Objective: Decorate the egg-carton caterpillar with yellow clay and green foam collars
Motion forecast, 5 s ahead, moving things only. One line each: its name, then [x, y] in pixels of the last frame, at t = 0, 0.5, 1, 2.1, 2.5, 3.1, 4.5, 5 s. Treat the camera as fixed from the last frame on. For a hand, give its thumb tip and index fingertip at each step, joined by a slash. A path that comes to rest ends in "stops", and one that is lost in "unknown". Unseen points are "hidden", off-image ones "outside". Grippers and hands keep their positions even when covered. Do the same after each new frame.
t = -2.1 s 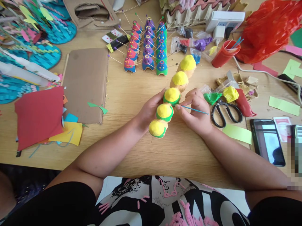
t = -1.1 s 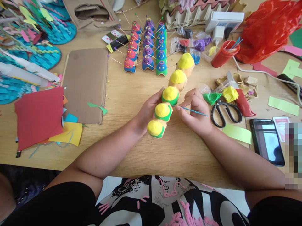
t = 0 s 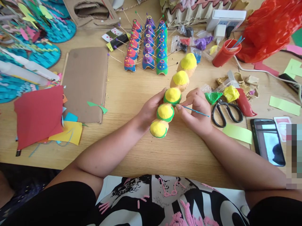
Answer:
left hand: [168, 87]/[174, 91] [169, 87]/[175, 93] [168, 86]/[174, 94] [170, 83]/[175, 95] [170, 81]/[177, 95] [171, 85]/[173, 95] [175, 88]/[171, 99] [175, 89]/[171, 101]

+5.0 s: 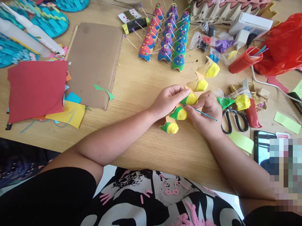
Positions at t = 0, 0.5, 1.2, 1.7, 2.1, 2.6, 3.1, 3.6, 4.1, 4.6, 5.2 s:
egg-carton caterpillar with yellow and green clay: [189, 99] [189, 99] [189, 90] [190, 93] [192, 94] [193, 96] [193, 97] [193, 97] [191, 94] [191, 93] [201, 92]
thin blue sculpting stick: [205, 114] [208, 115] [216, 108] [219, 108] [222, 110] [225, 112] [225, 110] [225, 110] [220, 109] [217, 108] [221, 107]
left hand: [194, 87]/[186, 99] [195, 86]/[186, 98] [183, 82]/[191, 85] [181, 86]/[191, 90] [183, 87]/[192, 91] [184, 88]/[192, 92] [184, 89]/[191, 94] [184, 88]/[191, 94] [184, 87]/[191, 91] [184, 86]/[193, 90] [196, 92]/[195, 94]
right hand: [184, 107]/[194, 111] [188, 107]/[196, 110] [204, 93]/[195, 99] [207, 95]/[197, 99] [208, 96]/[199, 101] [210, 96]/[199, 101] [210, 96]/[200, 102] [209, 95]/[199, 101] [205, 97]/[196, 102] [202, 100]/[194, 100] [210, 97]/[202, 98]

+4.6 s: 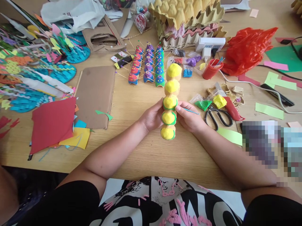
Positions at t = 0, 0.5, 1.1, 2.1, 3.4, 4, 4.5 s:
left hand: [165, 98]/[172, 100] [169, 102]/[173, 103] [171, 105]/[174, 106] [167, 100]/[172, 104] [167, 98]/[173, 100] [167, 97]/[174, 100] [165, 96]/[174, 101]
right hand: [176, 106]/[173, 107] [181, 103]/[179, 104] unknown

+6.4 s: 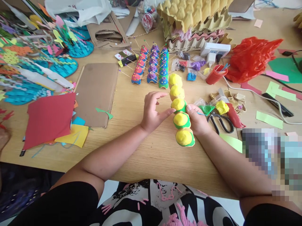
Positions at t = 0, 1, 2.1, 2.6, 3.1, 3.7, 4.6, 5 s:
egg-carton caterpillar with yellow and green clay: [179, 105] [180, 109] [177, 109] [176, 106] [176, 106] [174, 108] [177, 113] [176, 116]
thin blue sculpting stick: [200, 113] [200, 115] [197, 116] [195, 114] [195, 113] [193, 114] [197, 110] [190, 113]
left hand: [176, 113]/[166, 96] [175, 113]/[163, 90] [177, 114]/[169, 94] [165, 94]/[172, 96] [166, 97]/[174, 96] [169, 96]/[173, 97] [174, 103]/[174, 100] [169, 107]/[172, 105]
right hand: [186, 105]/[182, 113] [183, 106]/[180, 114] [179, 111]/[180, 118] [180, 109]/[177, 108] [181, 108]/[180, 109] [178, 111]/[178, 111] [183, 102]/[182, 104] [182, 108]/[179, 108]

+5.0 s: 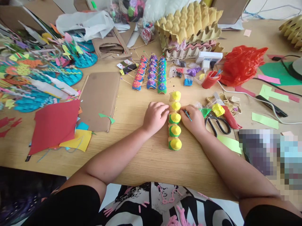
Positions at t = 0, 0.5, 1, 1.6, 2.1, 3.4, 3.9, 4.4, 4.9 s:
thin blue sculpting stick: [188, 116] [190, 114] [191, 115] [193, 116] [191, 116] [192, 119] [198, 116] [194, 117] [194, 121]
small bag of green clay: [205, 112] [205, 112] [199, 112] [183, 112] [183, 112] [183, 116] [189, 116] [184, 120] [187, 122]
left hand: [168, 111]/[170, 108] [164, 110]/[166, 99] [165, 108]/[164, 96] [167, 106]/[169, 101] [177, 115]/[174, 105] [174, 112]/[171, 111] [172, 110]/[173, 110] [174, 114]/[175, 111] [178, 118]/[176, 111]
right hand: [180, 111]/[177, 112] [184, 106]/[181, 106] [197, 111]/[205, 109] [182, 110]/[183, 104] [181, 111]/[180, 107] [179, 114]/[178, 111] [182, 110]/[182, 110] [183, 112]/[183, 116] [179, 115]/[181, 118]

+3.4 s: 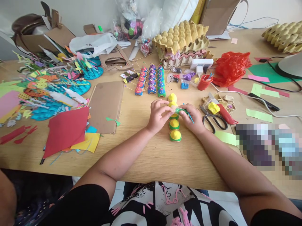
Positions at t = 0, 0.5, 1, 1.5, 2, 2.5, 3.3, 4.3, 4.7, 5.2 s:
thin blue sculpting stick: [190, 117] [195, 114] [192, 114] [192, 117] [191, 116] [192, 116] [195, 112] [191, 115] stops
small bag of green clay: [181, 110] [185, 110] [181, 114] [184, 115] [185, 114] [186, 113] [190, 108] [186, 111] [182, 113] [185, 110]
small piece of green clay: hidden hidden hidden hidden hidden hidden [168, 109] [176, 116] [177, 118] [173, 113]
left hand: [174, 111]/[171, 111] [171, 109]/[173, 110] [174, 113]/[175, 111] [177, 116]/[175, 111] [176, 115]/[175, 110] [176, 115]/[175, 114] [170, 110]/[171, 107] [178, 116]/[179, 114] [178, 118]/[179, 115] [175, 114]/[177, 112]
right hand: [178, 112]/[177, 111] [180, 109]/[181, 110] [181, 110]/[182, 115] [178, 113]/[180, 116] [178, 113]/[181, 115] [178, 114]/[182, 113] [184, 106]/[183, 106] [180, 109]/[178, 110] [181, 107]/[179, 111] [175, 114]/[178, 104]

